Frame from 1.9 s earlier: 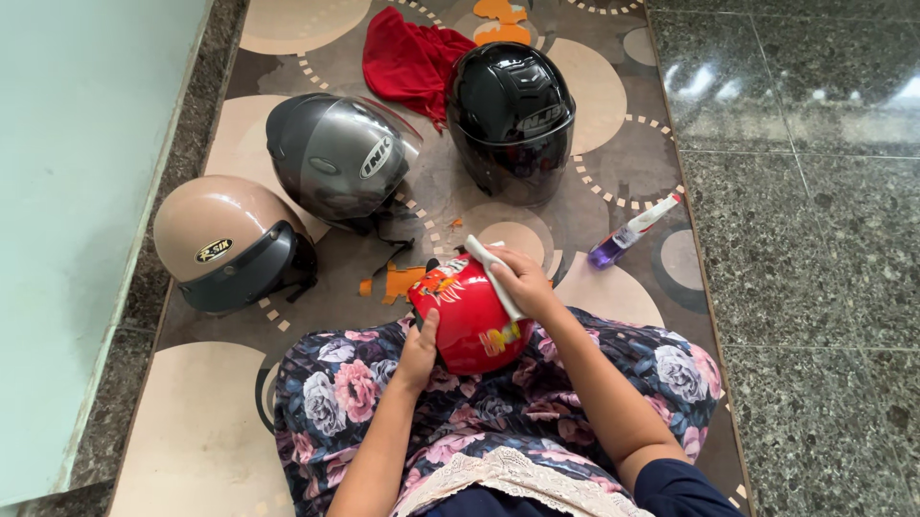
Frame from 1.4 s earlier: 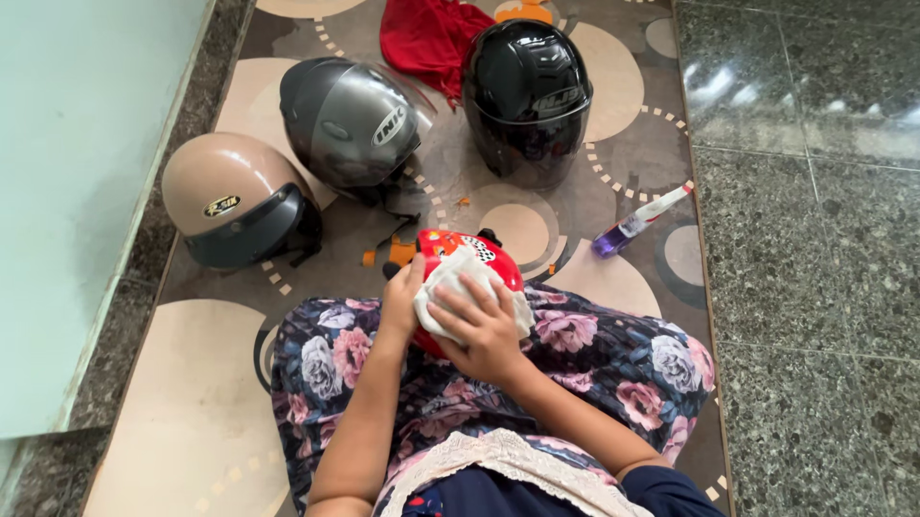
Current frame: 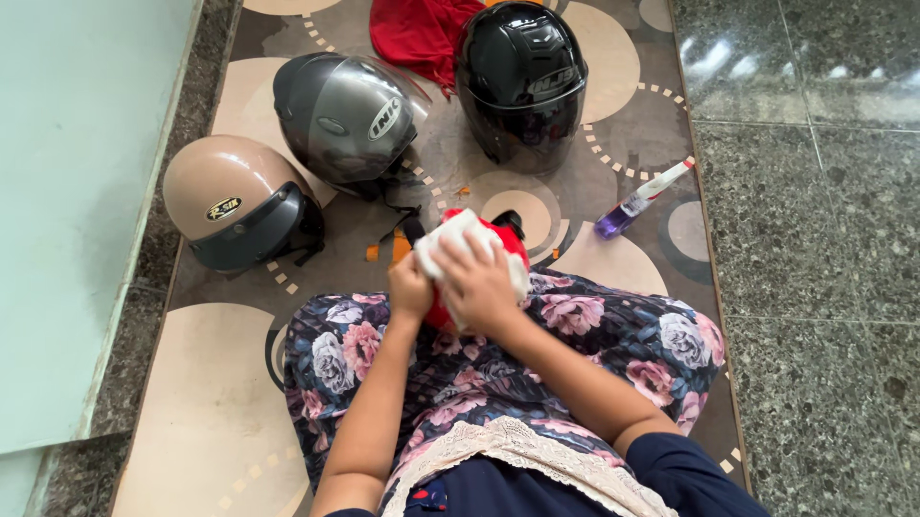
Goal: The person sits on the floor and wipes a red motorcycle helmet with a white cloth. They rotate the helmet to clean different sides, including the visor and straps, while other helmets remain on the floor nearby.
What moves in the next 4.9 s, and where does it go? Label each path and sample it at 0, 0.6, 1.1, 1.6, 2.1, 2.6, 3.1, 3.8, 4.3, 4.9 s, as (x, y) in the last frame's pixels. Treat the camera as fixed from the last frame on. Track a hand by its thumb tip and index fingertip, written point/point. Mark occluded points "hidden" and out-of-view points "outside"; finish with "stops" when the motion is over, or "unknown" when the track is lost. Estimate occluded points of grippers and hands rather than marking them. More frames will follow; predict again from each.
red helmet with black visor: (467, 270) (472, 267) (457, 266) (450, 265) (457, 271) (485, 266) (476, 269) (469, 273) (474, 292) (487, 273)
white cloth: (469, 253) (488, 247) (472, 264) (514, 270) (512, 294) (543, 253) (506, 253) (500, 259) (477, 245) (506, 274)
left hand: (425, 252)/(430, 254) (421, 252)/(431, 257) (397, 249)/(416, 254) (379, 252)/(377, 249) (421, 233)/(396, 219) (423, 257)/(431, 245) (471, 229)/(468, 225) (431, 269)/(436, 260) (430, 249)/(435, 251) (466, 218)/(479, 228)
right hand: (442, 284)/(434, 252) (475, 248)/(471, 223) (459, 301)/(449, 272) (516, 252)/(507, 239) (520, 252)/(499, 252) (546, 244)/(542, 226) (496, 283)/(491, 260) (489, 286)/(481, 257) (462, 259)/(450, 233) (475, 310)/(474, 278)

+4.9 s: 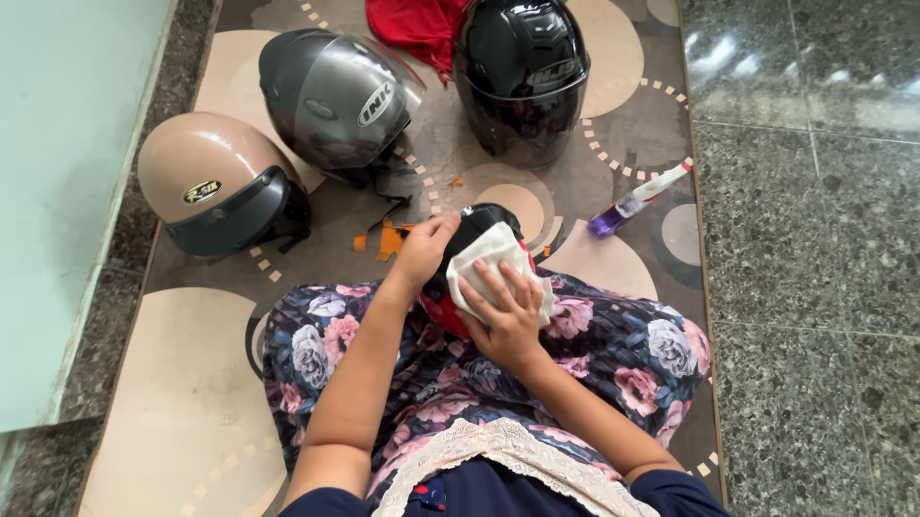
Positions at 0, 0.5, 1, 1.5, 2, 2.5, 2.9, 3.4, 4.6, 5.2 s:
red helmet with black visor: (474, 271) (473, 277) (465, 255) (464, 275) (460, 289) (471, 287) (479, 302) (476, 303) (470, 312) (474, 311)
white cloth: (493, 274) (491, 240) (463, 287) (505, 252) (557, 268) (470, 281) (485, 256) (519, 266) (526, 314) (532, 312)
left hand: (455, 214)/(468, 225) (437, 205)/(466, 213) (429, 231)/(430, 228) (441, 253)/(441, 250) (420, 269)/(422, 264) (439, 284)/(442, 264) (454, 293)/(458, 279) (446, 295)/(451, 283) (459, 279)/(453, 277) (463, 280)/(457, 278)
right hand: (460, 310)/(460, 278) (461, 241)/(466, 202) (439, 328)/(428, 306) (501, 244)/(501, 226) (594, 260)/(582, 245) (455, 318)/(437, 294) (475, 246)/(470, 230) (518, 256)/(518, 246) (505, 301)/(479, 281) (518, 296)/(489, 277)

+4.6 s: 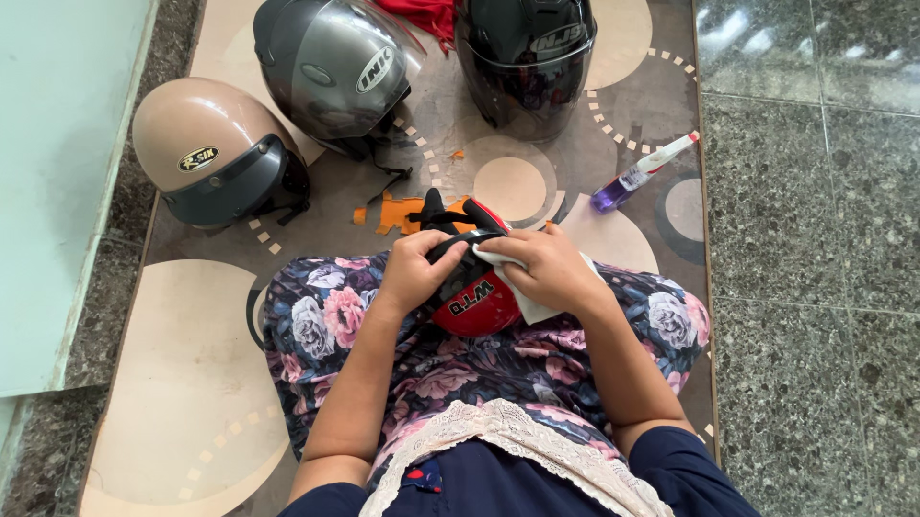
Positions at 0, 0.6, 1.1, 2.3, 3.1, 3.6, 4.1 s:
red helmet with black visor: (473, 280) (477, 280) (474, 273) (476, 268) stops
left hand: (463, 247)/(457, 245) (467, 247)/(460, 246) (457, 234)/(452, 237) (457, 234)/(448, 248) (456, 228)/(443, 245) stops
right hand: (508, 269)/(482, 248) (522, 264)/(493, 244) (524, 265)/(503, 241) (518, 236)/(516, 222) (489, 248)/(485, 237) (475, 257)/(470, 249) (478, 253)/(471, 233)

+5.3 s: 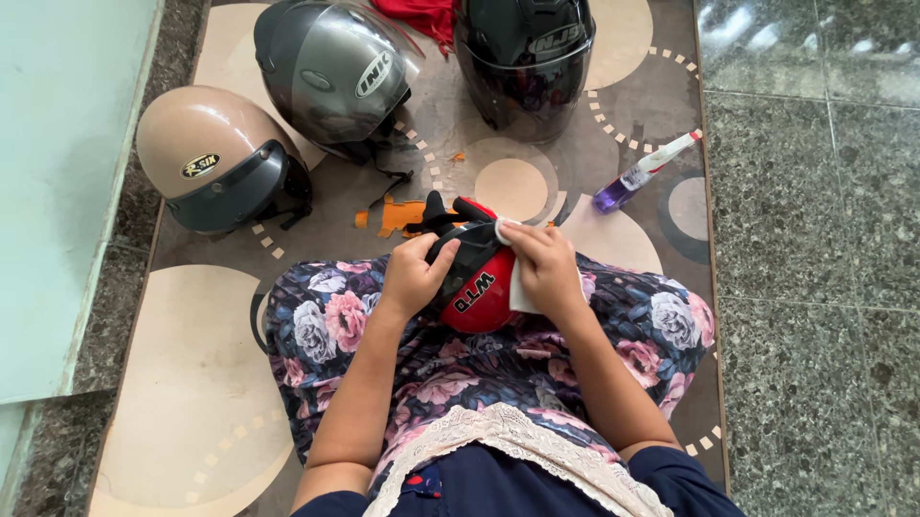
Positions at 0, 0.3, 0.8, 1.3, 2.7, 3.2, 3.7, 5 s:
left hand: (455, 242)/(439, 255) (455, 247)/(438, 258) (452, 253)/(435, 263) (464, 261)/(458, 253) (468, 263)/(460, 259) (459, 257)/(452, 255) (460, 257)/(451, 256) (452, 224)/(443, 231)
right hand: (517, 246)/(503, 230) (507, 239)/(493, 225) (493, 242)/(473, 231) (515, 252)/(495, 244) (521, 254)/(499, 246) (510, 278)/(487, 260) (508, 275)/(481, 257) (476, 262)/(462, 241)

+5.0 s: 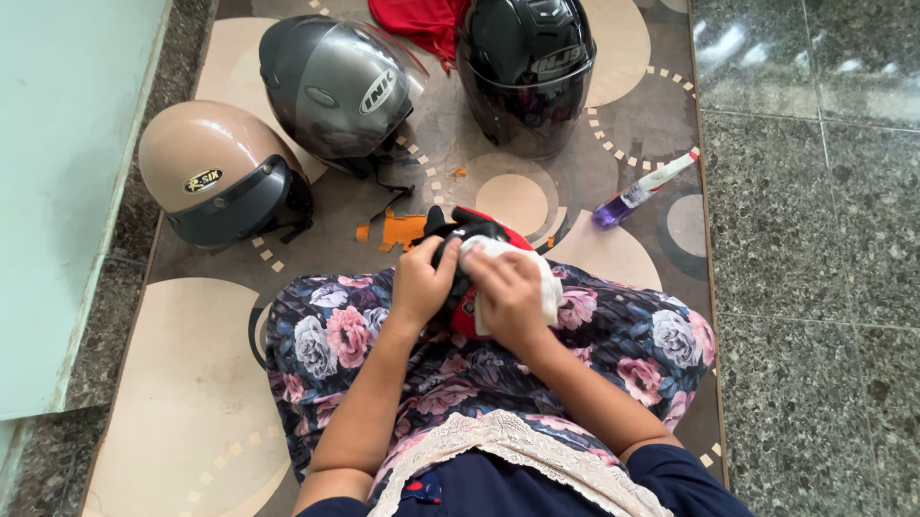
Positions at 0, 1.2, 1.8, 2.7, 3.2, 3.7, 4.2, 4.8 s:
white cloth: (517, 280) (517, 287) (526, 282) (531, 274) (538, 283) (529, 281) stops
left hand: (457, 241)/(448, 248) (457, 237)/(447, 253) (454, 241)/(446, 257) (492, 281)/(488, 247) (499, 278)/(491, 245) (499, 286)/(492, 248) (500, 285)/(495, 248) (498, 276)/(495, 241)
right hand: (481, 279)/(468, 259) (480, 272)/(470, 264) (494, 269)/(481, 254) (496, 266)/(484, 245) (509, 263)/(500, 244) (494, 274)/(482, 248) (503, 272)/(488, 248) (502, 265)/(487, 244)

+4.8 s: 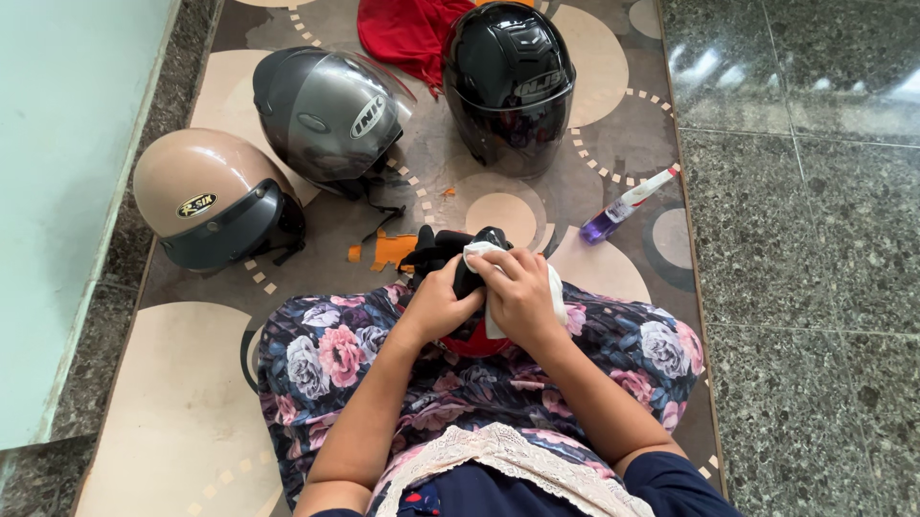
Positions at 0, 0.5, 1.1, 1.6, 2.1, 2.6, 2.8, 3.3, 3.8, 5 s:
red helmet with black visor: (474, 293) (470, 292) (474, 299) (477, 299) (468, 276) (459, 272) (468, 283) (474, 281) (476, 286) (471, 280)
white cloth: (515, 289) (508, 303) (502, 285) (515, 272) (505, 281) (490, 274) (485, 246) (500, 244) (503, 241) (505, 271)
left hand: (483, 289)/(480, 256) (478, 289)/(476, 257) (476, 306)/(472, 274) (489, 303)/(481, 277) (426, 227)/(473, 241) (428, 242)/(466, 252) (469, 285)/(468, 257) (497, 282)/(502, 254) (482, 298)/(476, 271) (472, 283)/(467, 259)
right hand: (487, 278)/(472, 258) (479, 294)/(462, 272) (477, 261)/(463, 252) (506, 233)/(493, 221) (451, 305)/(456, 259) (458, 292)/(454, 279) (477, 228)/(474, 216) (458, 243)/(457, 214) (498, 215)/(491, 196) (490, 253)/(479, 238)

